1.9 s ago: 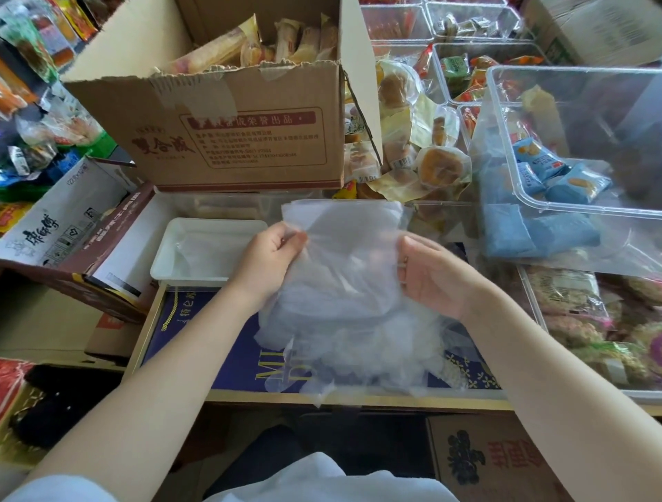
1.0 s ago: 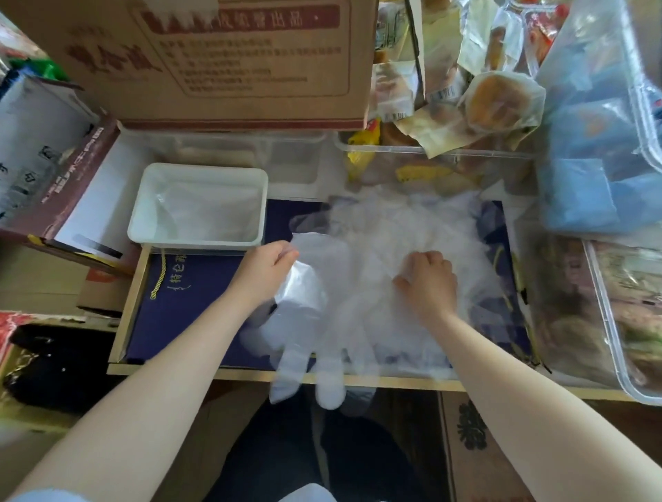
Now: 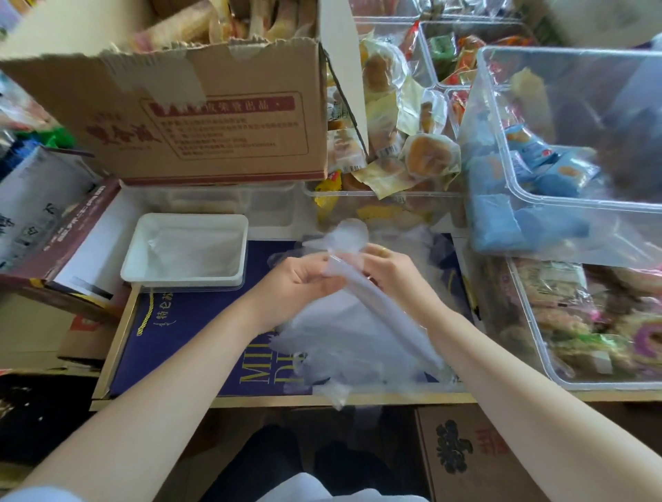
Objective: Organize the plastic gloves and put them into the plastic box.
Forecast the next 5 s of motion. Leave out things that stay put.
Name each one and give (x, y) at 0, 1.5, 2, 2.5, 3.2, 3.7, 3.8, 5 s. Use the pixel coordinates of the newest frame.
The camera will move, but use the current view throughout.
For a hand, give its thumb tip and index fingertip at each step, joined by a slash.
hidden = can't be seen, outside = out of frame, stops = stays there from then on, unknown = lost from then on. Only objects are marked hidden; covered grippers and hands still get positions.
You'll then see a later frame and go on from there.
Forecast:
stack of clear plastic gloves: (346, 321) (318, 305) (270, 285) (317, 272) (275, 247) (300, 262) (322, 298) (353, 313)
clear plastic glove: (357, 248) (351, 283) (396, 263) (342, 249) (330, 297) (351, 307) (339, 308) hidden
left hand: (346, 279)/(364, 278) (277, 251)/(291, 258) (240, 246)/(248, 249) (298, 225)/(312, 223) (248, 213)/(271, 220) (303, 219)/(324, 228) (317, 229)/(336, 240) (316, 301)/(309, 291)
right hand: (344, 261)/(336, 269) (371, 276)/(356, 280) (420, 221)/(405, 228) (357, 223)/(355, 229) (360, 269)/(376, 263) (328, 270)/(324, 277) (323, 245)/(334, 252) (335, 262)/(363, 258)

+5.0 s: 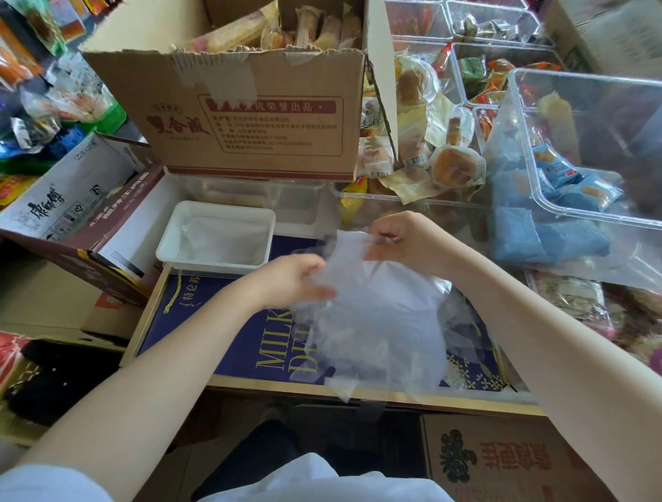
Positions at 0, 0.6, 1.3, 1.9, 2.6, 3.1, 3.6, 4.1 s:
stack of clear plastic gloves: (374, 305) (317, 290) (333, 316) (311, 228) (344, 260) (358, 261) (349, 273) (369, 267)
clear plastic glove: hidden hidden (408, 307) (444, 250) (365, 266) hidden hidden hidden
left hand: (340, 292)/(333, 283) (303, 236)/(299, 249) (334, 270)/(338, 275) (284, 168)/(288, 189) (340, 208)/(351, 215) (379, 235)/(366, 222) (345, 222)/(366, 224) (316, 257)/(321, 262)
right hand: (361, 256)/(388, 254) (380, 292)/(385, 292) (400, 280)/(401, 282) (461, 184)/(459, 196) (371, 208)/(369, 219) (380, 223)/(358, 215) (387, 221)/(394, 206) (395, 222)/(397, 218)

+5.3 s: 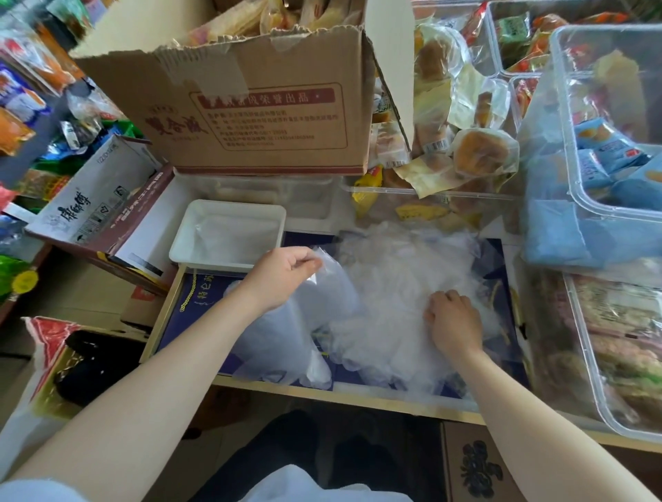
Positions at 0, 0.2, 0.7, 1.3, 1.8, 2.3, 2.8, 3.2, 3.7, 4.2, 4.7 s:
stack of clear plastic gloves: (295, 316) (298, 321) (390, 326) (322, 276) (313, 238) (354, 291) (382, 289) (373, 298) (343, 287) (347, 293) (347, 281)
clear plastic glove: hidden (438, 318) (416, 249) (407, 222) (359, 292) (372, 291) hidden hidden hidden hidden hidden
left hand: (318, 261)/(327, 267) (324, 262)/(330, 273) (389, 258)/(389, 270) (319, 220)/(328, 219) (298, 192)/(306, 194) (355, 225)/(369, 228) (337, 272)/(337, 267) (358, 246)/(350, 259) (318, 229)/(322, 238) (327, 242)/(326, 248) (313, 231)/(316, 241)
right hand: (435, 304)/(436, 302) (444, 295)/(440, 300) (418, 245)/(424, 247) (441, 216)/(433, 216) (357, 249)/(358, 251) (359, 227)/(367, 220) (377, 230)/(391, 232) (363, 232)/(375, 236) (393, 272)/(385, 265) (395, 261)/(391, 258) (397, 237)/(387, 253)

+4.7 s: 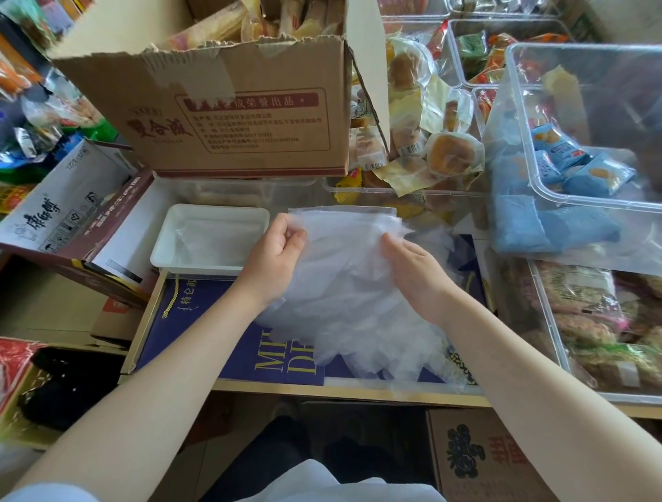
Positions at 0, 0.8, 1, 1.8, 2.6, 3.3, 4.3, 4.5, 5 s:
stack of clear plastic gloves: (336, 274) (295, 288) (277, 305) (319, 281) (279, 278) (281, 245) (317, 289) (333, 291) (333, 296)
clear plastic glove: hidden hidden hidden (371, 226) (353, 242) (353, 268) hidden hidden hidden
left hand: (303, 228)/(306, 236) (255, 230)/(264, 234) (261, 243)/(265, 250) (318, 239)/(329, 247) (278, 226)/(287, 247) (284, 190)/(287, 202) (314, 230)/(327, 238) (308, 263)/(302, 262) (312, 248)/(315, 257)
right hand: (381, 231)/(373, 247) (346, 321)/(350, 317) (382, 302)/(396, 275) (382, 230)/(383, 231) (348, 244)/(350, 251) (367, 236)/(364, 248) (334, 235)/(345, 219) (335, 240)/(351, 249) (330, 239)/(354, 256)

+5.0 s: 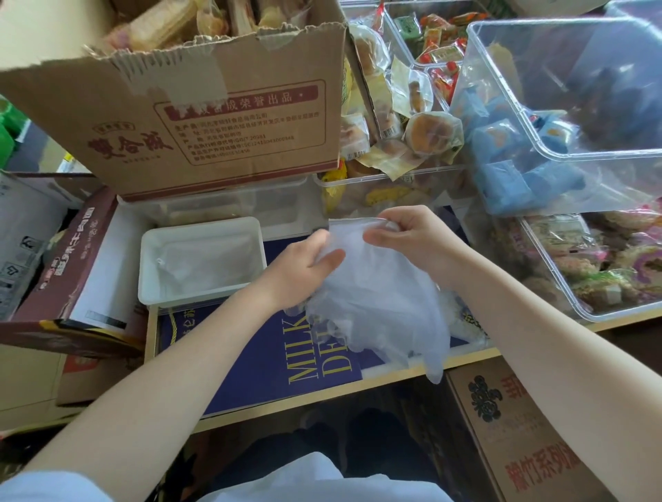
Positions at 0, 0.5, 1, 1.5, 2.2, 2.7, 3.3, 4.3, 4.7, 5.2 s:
stack of clear plastic gloves: (378, 290) (333, 283) (299, 308) (304, 321) (348, 281) (283, 282) (288, 257) (334, 265) (341, 279) (320, 300)
clear plastic glove: hidden hidden hidden (396, 295) (378, 192) (359, 218) (337, 269) hidden hidden hidden
left hand: (347, 247)/(344, 255) (299, 226)/(306, 237) (289, 246)/(292, 247) (307, 270)/(310, 281) (346, 236)/(338, 251) (276, 229)/(277, 242) (283, 200)/(295, 202) (267, 272)/(286, 275) (314, 228)/(315, 242) (289, 243)/(291, 257)
right hand: (361, 234)/(390, 246) (359, 275)/(349, 272) (388, 285)/(392, 269) (395, 265)/(399, 270) (383, 210)/(411, 167) (380, 195)/(383, 209) (307, 220)/(312, 222) (347, 209)/(373, 214) (331, 225)/(356, 233) (368, 282)/(370, 279)

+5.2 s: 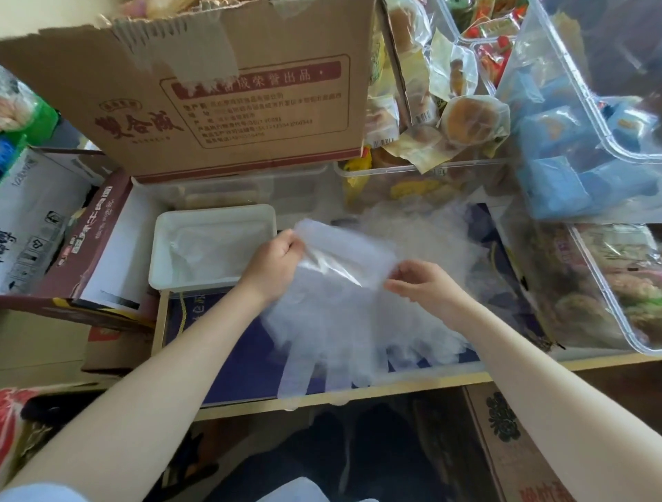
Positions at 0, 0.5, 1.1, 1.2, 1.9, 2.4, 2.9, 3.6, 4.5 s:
stack of clear plastic gloves: (331, 300) (316, 309) (343, 294) (344, 290) (348, 293) (269, 260) (316, 268) (338, 282) (365, 292)
clear plastic glove: hidden hidden (441, 232) (449, 219) (408, 263) (333, 288) (347, 274) hidden hidden
left hand: (301, 237)/(302, 252) (302, 252)/(296, 270) (356, 238)/(335, 257) (365, 233)/(346, 253) (352, 226)/(326, 252) (254, 194)/(264, 203) (326, 206)/(341, 217) (349, 217)/(364, 218) (354, 241)/(332, 261)
right hand: (384, 284)/(386, 281) (406, 261)/(410, 262) (467, 171)/(454, 169) (453, 177)/(441, 184) (388, 221)/(401, 222) (355, 273)/(345, 271) (339, 205)/(343, 207) (355, 210)/(368, 210) (367, 216)/(373, 215)

